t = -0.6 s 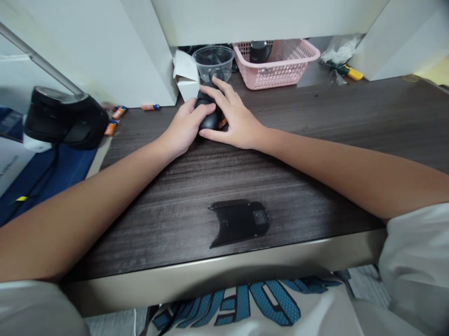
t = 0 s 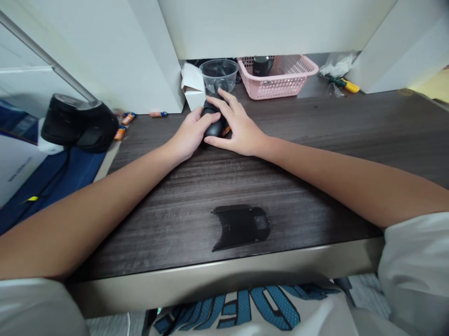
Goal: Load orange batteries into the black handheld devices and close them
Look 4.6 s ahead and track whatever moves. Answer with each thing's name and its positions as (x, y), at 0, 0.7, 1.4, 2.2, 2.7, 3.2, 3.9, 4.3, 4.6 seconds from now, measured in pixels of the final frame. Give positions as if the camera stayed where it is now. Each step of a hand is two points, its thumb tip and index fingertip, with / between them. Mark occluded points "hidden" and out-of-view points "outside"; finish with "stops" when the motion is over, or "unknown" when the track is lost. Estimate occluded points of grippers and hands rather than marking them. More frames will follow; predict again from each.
black handheld device: (213, 120) (207, 109) (204, 107) (204, 103) (210, 107) (203, 104) (202, 106) stops
left hand: (220, 113)/(219, 116) (209, 102)/(211, 102) (208, 100)/(209, 105) (213, 106)/(211, 105) (211, 101)/(218, 105) (213, 104)/(209, 101) (207, 97)/(207, 106) (214, 108)/(208, 105) (210, 101)/(211, 107)
right hand: (208, 143)/(205, 99) (210, 137)/(206, 97) (208, 135)/(205, 104) (209, 133)/(210, 88) (208, 141)/(213, 75) (210, 137)/(213, 81) (210, 136)/(210, 86) (216, 136)/(209, 89) (213, 137)/(208, 88)

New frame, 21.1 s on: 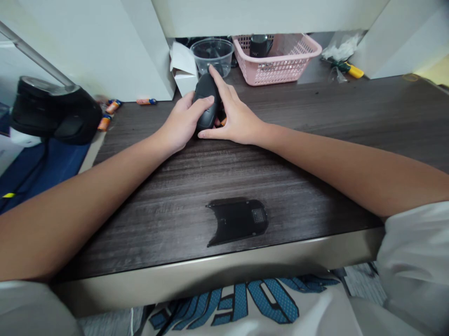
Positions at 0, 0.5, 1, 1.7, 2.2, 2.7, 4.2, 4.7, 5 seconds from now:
black handheld device: (206, 101) (206, 101) (206, 101) (205, 101) (205, 101) (205, 98) (270, 38) stops
orange battery: (223, 121) (223, 121) (223, 121) (223, 121) (223, 121) (223, 121) (204, 99) (195, 100) (195, 101)
left hand: (214, 98)/(214, 104) (214, 98)/(214, 104) (215, 98)/(214, 103) (216, 93)/(213, 100) (215, 99)/(213, 100) (216, 103)/(212, 94) unknown
right hand: (204, 136)/(212, 58) (204, 137)/(210, 59) (204, 137)/(211, 58) (204, 136)/(210, 59) (205, 136)/(208, 61) (205, 137)/(206, 56) (209, 101)/(201, 98) (217, 95)/(222, 94) (230, 119)/(237, 112)

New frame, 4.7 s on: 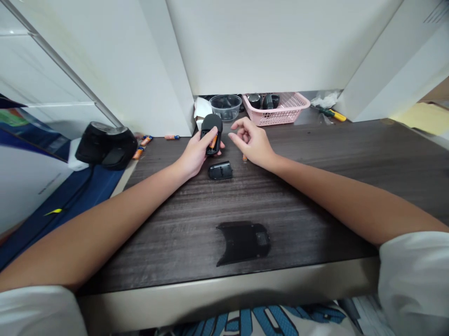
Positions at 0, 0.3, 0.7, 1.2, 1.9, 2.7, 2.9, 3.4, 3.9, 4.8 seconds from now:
black handheld device: (212, 133) (209, 133) (211, 133) (219, 135) (228, 128) (230, 129) (229, 129) (232, 130) (231, 135) (220, 136)
orange battery: (214, 141) (214, 141) (214, 143) (220, 145) (227, 144) hidden hidden hidden hidden (222, 144)
orange battery: (244, 158) (245, 159) (234, 137) (222, 143) (224, 142) hidden hidden hidden hidden (217, 143)
left hand: (219, 126)/(218, 136) (218, 127)/(214, 135) (219, 130)/(215, 134) (233, 152)/(224, 138) (231, 150)/(230, 138) (226, 150)/(229, 138) (228, 149)/(230, 138) (226, 136)/(234, 147) (231, 139)/(233, 146) (215, 128)/(226, 144)
right hand: (230, 136)/(233, 135) (239, 152)/(244, 146) (233, 136)/(232, 132) (226, 152)/(228, 153) (229, 135)/(240, 112) (226, 139)/(236, 108) (226, 140)/(236, 107) (235, 127)/(236, 110) (237, 121)/(234, 118) (223, 150)/(216, 123)

